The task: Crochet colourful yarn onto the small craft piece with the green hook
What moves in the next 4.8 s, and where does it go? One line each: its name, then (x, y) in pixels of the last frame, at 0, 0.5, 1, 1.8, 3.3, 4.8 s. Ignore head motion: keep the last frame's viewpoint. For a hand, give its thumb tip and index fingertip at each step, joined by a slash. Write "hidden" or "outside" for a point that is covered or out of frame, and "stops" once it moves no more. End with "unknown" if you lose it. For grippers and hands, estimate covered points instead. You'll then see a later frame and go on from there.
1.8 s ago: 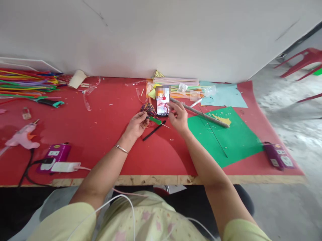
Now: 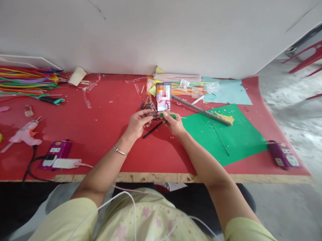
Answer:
left hand: (155, 117)/(152, 112) (154, 118)/(153, 112) (154, 115)/(152, 111) (156, 116)/(153, 109) (151, 123)/(152, 115) (150, 122)/(151, 115)
right hand: (163, 113)/(159, 115) (163, 112)/(159, 114) (163, 113)/(158, 115) (162, 114)/(157, 119) (163, 115)/(158, 123) (160, 117)/(157, 125)

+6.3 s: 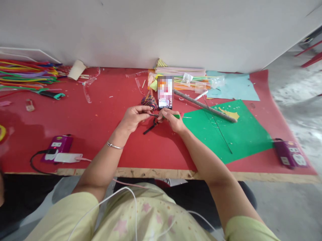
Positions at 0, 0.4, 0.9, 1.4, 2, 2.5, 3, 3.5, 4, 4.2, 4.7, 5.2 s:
green crochet hook: (173, 116) (173, 117) (173, 118) (173, 117) (174, 117) (174, 117) (173, 117) (172, 118) (165, 124) stops
left hand: (151, 116)/(152, 109) (151, 116)/(152, 109) (151, 116)/(151, 109) (152, 116)/(151, 109) (155, 117)/(153, 109) (155, 116)/(153, 109) (153, 115)/(152, 108) (153, 113)/(151, 108) (151, 112)/(150, 108) (151, 112)/(150, 108) (153, 113)/(151, 104) (153, 108)/(149, 100)
right hand: (162, 112)/(159, 120) (162, 113)/(159, 119) (161, 113)/(158, 120) (162, 112)/(159, 120) (164, 111)/(160, 119) (164, 112)/(160, 120) (162, 112)/(159, 120) (162, 112)/(158, 120) (157, 118)/(154, 119) (157, 118)/(154, 118) (156, 118)/(155, 118) (156, 115)/(156, 115)

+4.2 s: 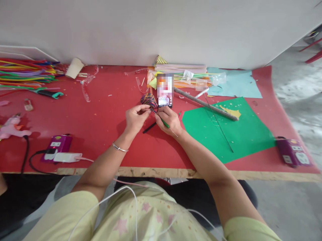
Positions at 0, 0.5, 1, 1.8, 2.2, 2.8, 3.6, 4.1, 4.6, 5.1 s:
green crochet hook: (164, 122) (164, 123) (164, 122) (174, 109) (175, 106) (177, 105) (176, 104) (187, 96) (186, 100) (187, 99)
multicoloured yarn with small crochet piece: (152, 110) (154, 111) (155, 107) (162, 89) (163, 88) (159, 90) (161, 84) (160, 84) (158, 80) (161, 81)
left hand: (151, 111)/(149, 106) (153, 111)/(150, 103) (153, 107)/(149, 99) (163, 86)/(156, 76) (164, 85)/(163, 76) (158, 89)/(160, 82) (162, 83)/(158, 72) (161, 82)/(157, 70) (159, 78)/(152, 70) (162, 82)/(156, 69)
right hand: (156, 117)/(154, 117) (156, 116)/(155, 116) (156, 114)/(155, 114) (164, 99)/(162, 94) (165, 99)/(162, 91) (164, 104)/(160, 94) (165, 95)/(162, 91) (175, 83)/(166, 94) (173, 87)/(163, 94) (175, 85)/(165, 92)

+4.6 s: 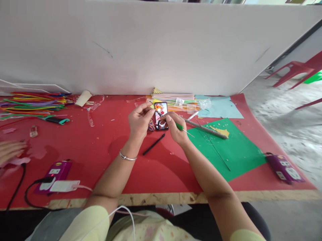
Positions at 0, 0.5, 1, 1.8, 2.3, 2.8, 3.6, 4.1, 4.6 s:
multicoloured yarn with small crochet piece: (156, 111) (158, 112) (160, 113) (164, 115) (164, 115) (162, 115) (161, 113) (162, 113) (160, 115)
left hand: (157, 110)/(151, 104) (159, 112)/(154, 103) (161, 113)/(156, 104) (167, 116)/(160, 105) (168, 116)/(160, 104) (161, 114)/(158, 119) (162, 113)/(159, 106) (161, 113)/(158, 104) (162, 116)/(159, 109)
right hand: (168, 117)/(160, 121) (170, 116)/(162, 120) (170, 115)/(163, 118) (173, 115)/(164, 119) (174, 113)/(164, 117) (175, 112)/(168, 116) (174, 114)/(167, 118) (170, 114)/(164, 119) (172, 114)/(164, 120)

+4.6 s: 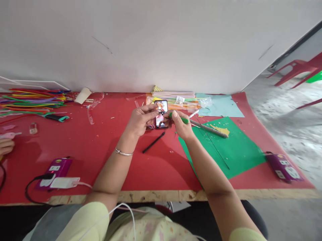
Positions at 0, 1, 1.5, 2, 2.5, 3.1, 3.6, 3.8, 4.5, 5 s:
green crochet hook: (182, 119) (181, 121) (178, 123) (167, 129) (170, 130) (174, 129) (176, 128) (176, 127) (179, 123) (179, 123)
left hand: (162, 114)/(159, 106) (155, 114)/(157, 107) (155, 113)/(158, 107) (155, 111)/(155, 104) (161, 113)/(159, 109) (155, 115)/(154, 109) (154, 115)/(154, 110) (154, 115)/(154, 110) (159, 112)/(159, 106) (161, 113)/(159, 106)
right hand: (172, 111)/(164, 118) (168, 115)/(163, 120) (166, 116)/(163, 122) (156, 123)/(158, 120) (162, 122)/(161, 116) (161, 125)/(158, 118) (163, 125)/(159, 120) (163, 124)/(159, 121) (169, 114)/(161, 118) (174, 111)/(164, 117)

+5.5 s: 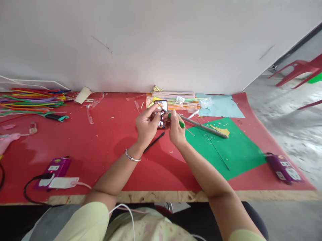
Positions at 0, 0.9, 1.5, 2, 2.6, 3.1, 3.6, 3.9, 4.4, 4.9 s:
right hand: (173, 111)/(164, 118) (176, 105)/(166, 116) (175, 106)/(163, 117) (176, 107)/(162, 117) (173, 112)/(163, 119) (169, 117)/(160, 117) (166, 120)/(160, 118) (170, 116)/(161, 122) (173, 112)/(164, 121) (174, 111)/(164, 121)

